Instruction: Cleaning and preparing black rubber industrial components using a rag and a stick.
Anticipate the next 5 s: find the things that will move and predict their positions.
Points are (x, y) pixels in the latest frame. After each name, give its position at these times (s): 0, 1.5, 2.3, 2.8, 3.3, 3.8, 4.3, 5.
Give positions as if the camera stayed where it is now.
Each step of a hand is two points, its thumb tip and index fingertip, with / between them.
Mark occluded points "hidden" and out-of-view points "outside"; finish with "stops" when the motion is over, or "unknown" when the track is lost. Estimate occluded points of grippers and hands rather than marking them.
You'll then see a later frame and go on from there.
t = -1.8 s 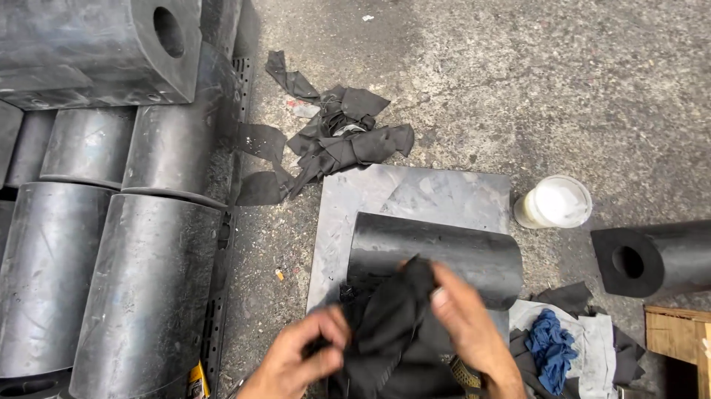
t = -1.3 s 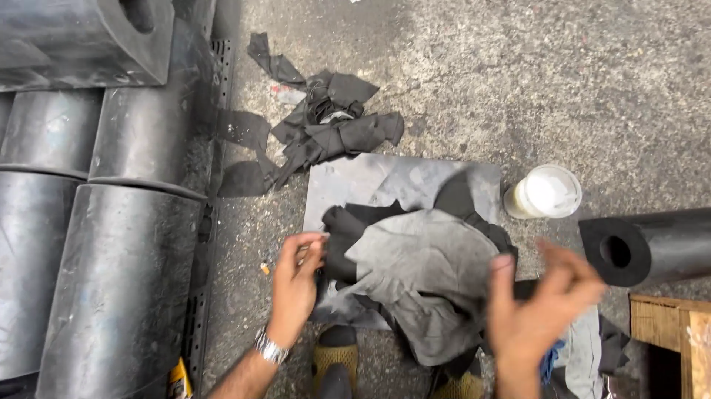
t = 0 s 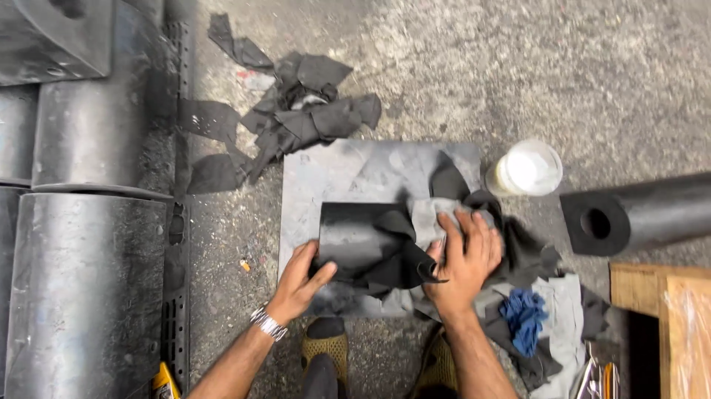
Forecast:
black D-shaped rubber fender: (394, 246) (385, 221) (367, 211) (428, 283) (395, 321) (420, 322) (407, 341) (419, 307)
grey and black wiping rags: (455, 244) (448, 257) (456, 324) (586, 236) (459, 284) (429, 352) (453, 301) (406, 371)
left hand: (334, 270)/(326, 247) (305, 224)/(311, 223) (343, 190)/(310, 192) (498, 337)/(453, 287) (421, 359)/(343, 231) (414, 340)/(343, 235) (399, 331)/(364, 258) (405, 300)/(372, 233)
right hand: (437, 244)/(445, 221) (459, 245)/(480, 247) (453, 335)/(430, 309) (663, 199)/(642, 167) (424, 228)/(458, 209) (487, 391)/(486, 342) (466, 325)/(496, 283) (395, 366)/(408, 332)

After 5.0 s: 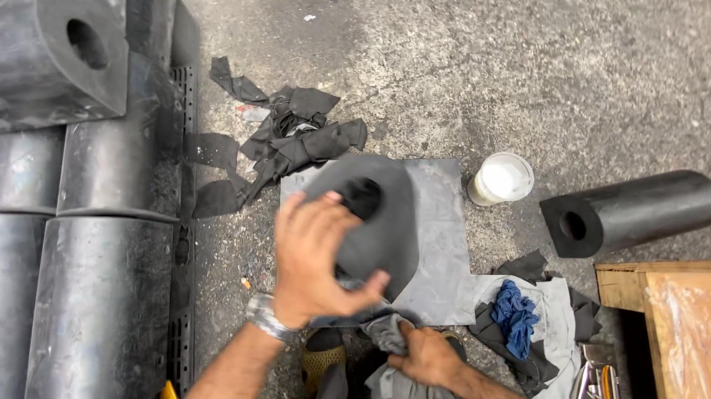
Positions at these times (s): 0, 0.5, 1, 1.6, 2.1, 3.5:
black D-shaped rubber fender: (364, 231) (296, 221) (301, 230) (298, 249) (337, 244) (371, 258)
grey and black wiping rags: (398, 360) (438, 271) (397, 251) (257, 372) (186, 379) (186, 379)
bunch of dark cloth scraps: (300, 133) (300, 133) (300, 133) (300, 133) (300, 133) outside
left hand: (381, 274)/(352, 222) (226, 224)/(227, 206) (246, 239)/(237, 223) (243, 248)/(235, 235) (384, 274)/(336, 244) outside
right hand: (391, 364)/(402, 334) (446, 247)/(454, 236) (397, 254)/(400, 241) (230, 393)/(239, 377) (381, 316)/(406, 290) (536, 307)/(540, 296)

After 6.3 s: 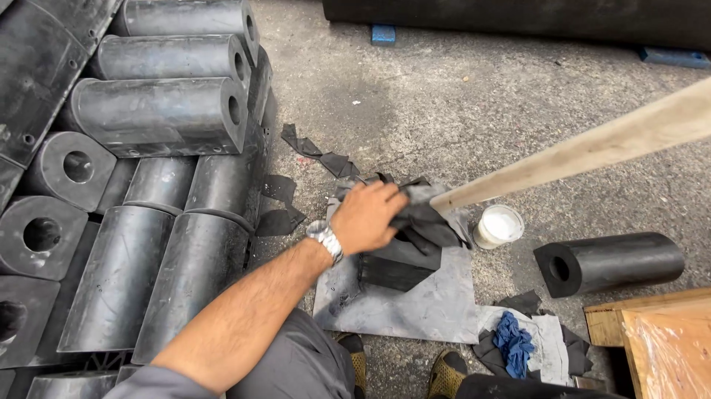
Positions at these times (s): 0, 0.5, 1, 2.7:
bunch of dark cloth scraps: (420, 219) (401, 233) (387, 206) (390, 208)
long pale stick: hidden hidden (474, 94) (472, 124)
left hand: (391, 228)/(399, 200) (377, 235)/(378, 204) (462, 198)/(456, 144) (385, 223)/(367, 199)

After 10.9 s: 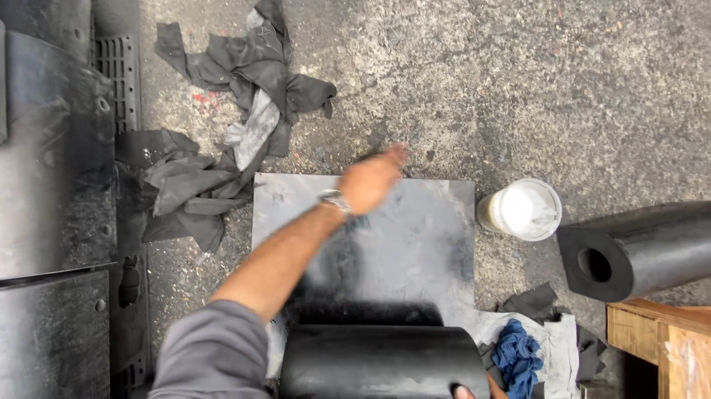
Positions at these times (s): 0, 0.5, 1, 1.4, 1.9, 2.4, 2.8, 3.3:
black D-shaped rubber fender: hidden hidden outside outside (386, 385) stops
blue rag: (517, 357) (517, 357) (517, 357) (517, 357) (517, 357) (551, 384) (495, 364) (472, 352)
left hand: (392, 178)/(402, 158) (335, 244)/(361, 227) (274, 346)/(273, 369) (255, 386)/(253, 367) (240, 378)/(243, 358) outside outside outside/(520, 388)

